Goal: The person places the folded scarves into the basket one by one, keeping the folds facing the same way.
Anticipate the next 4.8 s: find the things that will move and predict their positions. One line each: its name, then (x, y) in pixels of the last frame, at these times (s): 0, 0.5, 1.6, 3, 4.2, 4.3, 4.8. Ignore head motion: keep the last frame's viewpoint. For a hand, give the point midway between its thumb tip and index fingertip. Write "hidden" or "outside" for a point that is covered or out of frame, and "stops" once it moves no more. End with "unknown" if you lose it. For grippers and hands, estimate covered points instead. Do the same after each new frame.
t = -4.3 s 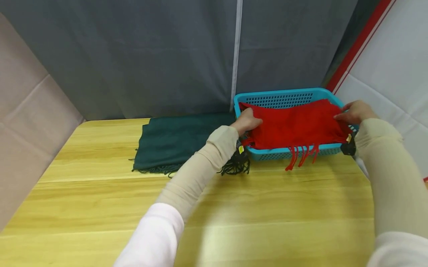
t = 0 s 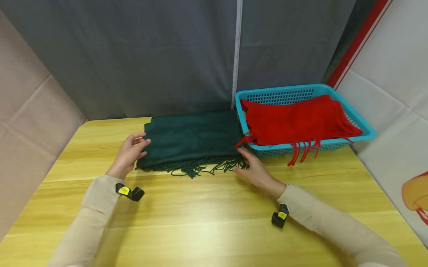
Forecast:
dark green fringed scarf: (194, 139) (194, 139) (193, 139) (189, 151) (192, 169) (192, 171) (195, 183)
left hand: (145, 136) (140, 143) (147, 149) (142, 164) (141, 187) (141, 190) (143, 203)
right hand: (236, 159) (238, 154) (239, 146) (234, 161) (246, 182) (247, 184) (255, 200)

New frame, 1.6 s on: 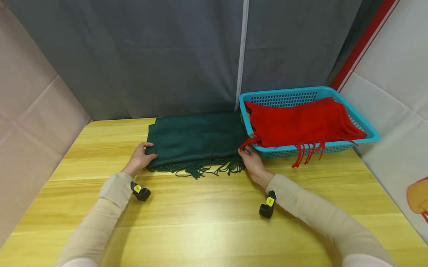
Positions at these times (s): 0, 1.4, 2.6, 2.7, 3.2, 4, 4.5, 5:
dark green fringed scarf: (197, 139) (193, 152) (196, 170) (196, 171) (200, 184) (204, 194) (204, 199) (204, 199)
left hand: (152, 150) (147, 164) (146, 187) (146, 190) (148, 203) (150, 215) (150, 222) (148, 220)
right hand: (243, 147) (238, 162) (250, 183) (251, 185) (259, 201) (269, 213) (271, 220) (271, 220)

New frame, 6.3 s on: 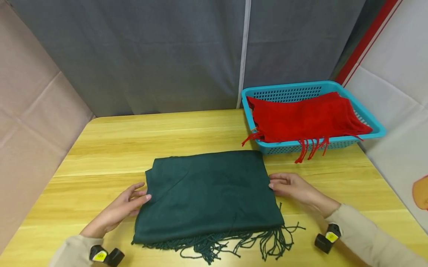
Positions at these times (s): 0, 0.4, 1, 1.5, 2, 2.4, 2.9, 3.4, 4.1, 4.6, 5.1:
dark green fringed scarf: (207, 197) (207, 197) (207, 196) (207, 196) (207, 196) (207, 196) (208, 197) (210, 202) (211, 198) (208, 197) (213, 184)
left hand: (145, 190) (144, 191) (156, 193) (159, 192) (157, 187) (149, 182) (152, 183) (152, 185) (145, 181) (136, 176) (134, 163)
right hand: (272, 182) (266, 186) (264, 190) (262, 191) (263, 186) (266, 180) (268, 178) (269, 181) (276, 177) (280, 176) (298, 167)

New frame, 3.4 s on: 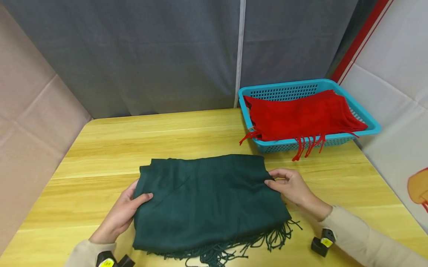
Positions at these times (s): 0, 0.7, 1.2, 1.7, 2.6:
dark green fringed scarf: (209, 202) (209, 198) (206, 196) (211, 183) hidden
left hand: (151, 185) (143, 182) (134, 177) (131, 164) unknown
right hand: (267, 179) (273, 175) (277, 174) (295, 165) unknown

